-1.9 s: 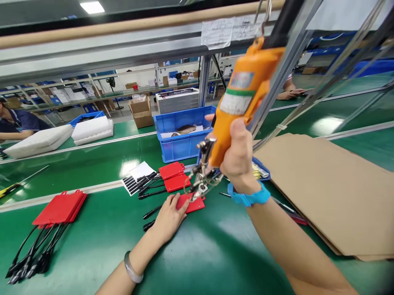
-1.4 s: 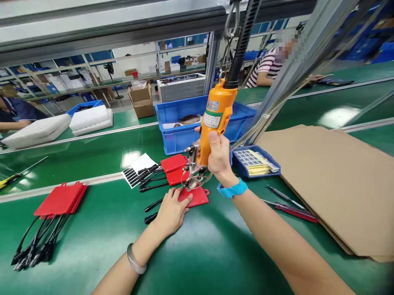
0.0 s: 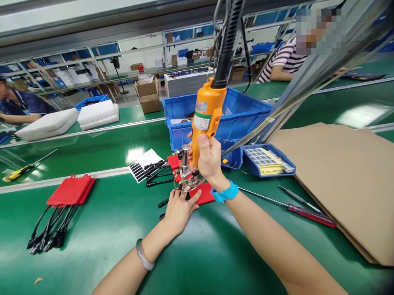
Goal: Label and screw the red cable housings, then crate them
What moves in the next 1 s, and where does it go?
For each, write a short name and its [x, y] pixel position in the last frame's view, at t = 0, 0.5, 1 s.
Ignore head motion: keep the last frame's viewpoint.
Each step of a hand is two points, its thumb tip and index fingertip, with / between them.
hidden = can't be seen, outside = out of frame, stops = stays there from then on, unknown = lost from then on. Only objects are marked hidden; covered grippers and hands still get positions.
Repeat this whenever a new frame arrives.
orange electric screwdriver: [206, 121] [202, 130] outside
left hand: [198, 204]/[200, 191] [196, 204]/[199, 191] [196, 209]/[195, 183]

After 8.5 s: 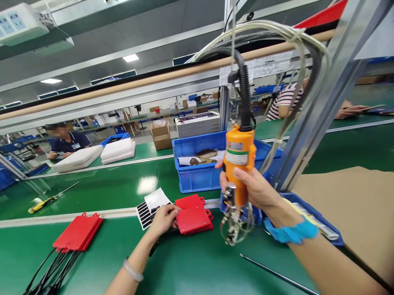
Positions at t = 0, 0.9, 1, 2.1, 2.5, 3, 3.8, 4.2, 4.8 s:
orange electric screwdriver: [238, 164] [268, 186] [264, 186] [225, 181] [214, 183] [262, 168] [244, 194] [242, 202] [217, 170]
red cable housing: [192, 219] [192, 233] stops
red cable housing: [76, 233] [68, 237] [67, 239] [205, 266] [205, 265] [203, 263] [202, 261] [201, 261] [215, 267]
left hand: [178, 210]/[182, 213] [80, 242]/[77, 232] [83, 239]/[81, 229] [196, 276]/[205, 257] [196, 275]/[205, 257] [204, 283]/[204, 256] [204, 283]/[203, 263] [205, 284]/[204, 261] [205, 279]/[208, 258]
right hand: [230, 168]/[218, 165] [254, 194]/[242, 180] unknown

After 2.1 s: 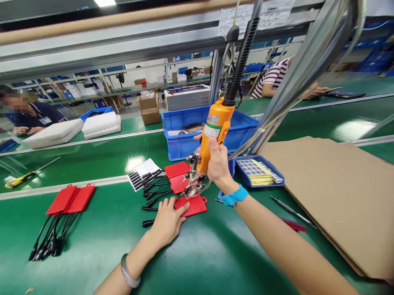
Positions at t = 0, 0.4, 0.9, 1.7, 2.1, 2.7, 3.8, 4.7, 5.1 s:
orange electric screwdriver: [214, 134] [204, 136] [251, 102] [229, 141] [227, 147] [211, 113] [236, 107] [220, 159] [279, 122]
red cable housing: [190, 206] [191, 206] [189, 205] [188, 204] [187, 205] [198, 206] [195, 204] [187, 203] [187, 184]
left hand: [183, 216]/[190, 203] [182, 215]/[190, 203] [188, 219]/[189, 203] [188, 219]/[188, 208] [189, 220]/[189, 207] [189, 217]/[192, 204] [191, 219]/[190, 207] [192, 220]/[189, 211] [182, 199]/[181, 186]
right hand: [211, 136]/[197, 139] [201, 140]/[193, 148] [248, 121]/[217, 125] [226, 149]/[207, 150] [223, 157]/[208, 158] [210, 123]/[192, 126] [230, 121]/[204, 124] [212, 176]/[199, 172] [292, 137]/[236, 138]

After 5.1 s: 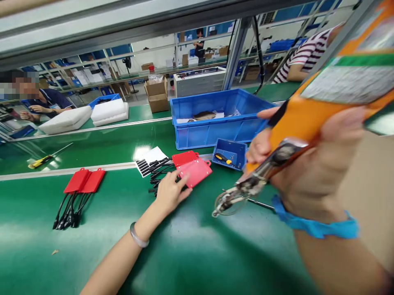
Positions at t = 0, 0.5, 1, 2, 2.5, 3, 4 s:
orange electric screwdriver: [329, 94] [286, 106] [262, 113] [244, 122] [246, 133] [267, 91] [253, 104]
red cable housing: [93, 181] [93, 181] [91, 181] [194, 192] [192, 193] [200, 195] [202, 194]
left hand: [189, 187]/[188, 174] [134, 172]/[128, 158] [98, 186]/[92, 181] [194, 205]/[196, 193] [194, 205]/[192, 200] [193, 206]/[198, 194] [197, 208]/[196, 192]

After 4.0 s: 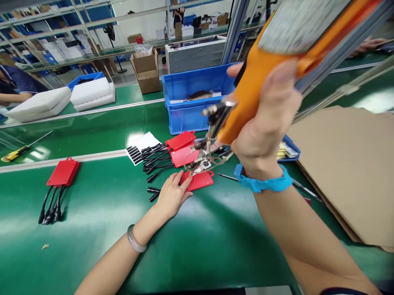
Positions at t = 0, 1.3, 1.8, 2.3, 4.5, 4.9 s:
orange electric screwdriver: [277, 53] [268, 52] [247, 104] [248, 126] [278, 57] [296, 53]
red cable housing: [197, 180] [198, 181] [187, 183] [185, 181] [187, 156] [187, 156]
red cable housing: [63, 173] [63, 173] [63, 173] [63, 173] [79, 177] [125, 172]
left hand: [192, 193]/[191, 178] [190, 192]/[192, 179] [193, 194]/[186, 182] [191, 192]/[188, 187] [83, 186]/[77, 176] [126, 186]/[124, 171]
right hand: [275, 68]/[229, 78] [273, 60]/[223, 74] [236, 128]/[209, 126] [229, 154]/[208, 155] [270, 67]/[248, 78] [294, 68]/[245, 80]

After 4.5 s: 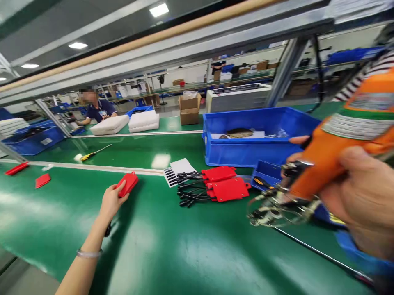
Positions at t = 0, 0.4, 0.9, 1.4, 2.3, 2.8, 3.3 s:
orange electric screwdriver: [348, 131] [369, 134] [320, 146] [287, 147] [334, 160] [327, 172] [311, 154]
red cable housing: [126, 184] [180, 195] [259, 237] [253, 230] [246, 225] [245, 227] [255, 236]
left hand: [127, 194]/[125, 183] [164, 205]/[164, 190] [231, 243]/[238, 225] [228, 240]/[238, 226] [233, 240]/[229, 223] [233, 242]/[230, 226] [232, 241]/[237, 224]
right hand: [339, 139]/[312, 139] [367, 147]/[310, 141] [316, 158]/[278, 153] [280, 161]/[259, 165] [323, 178]/[278, 168] [313, 193]/[281, 184] [349, 136]/[288, 138]

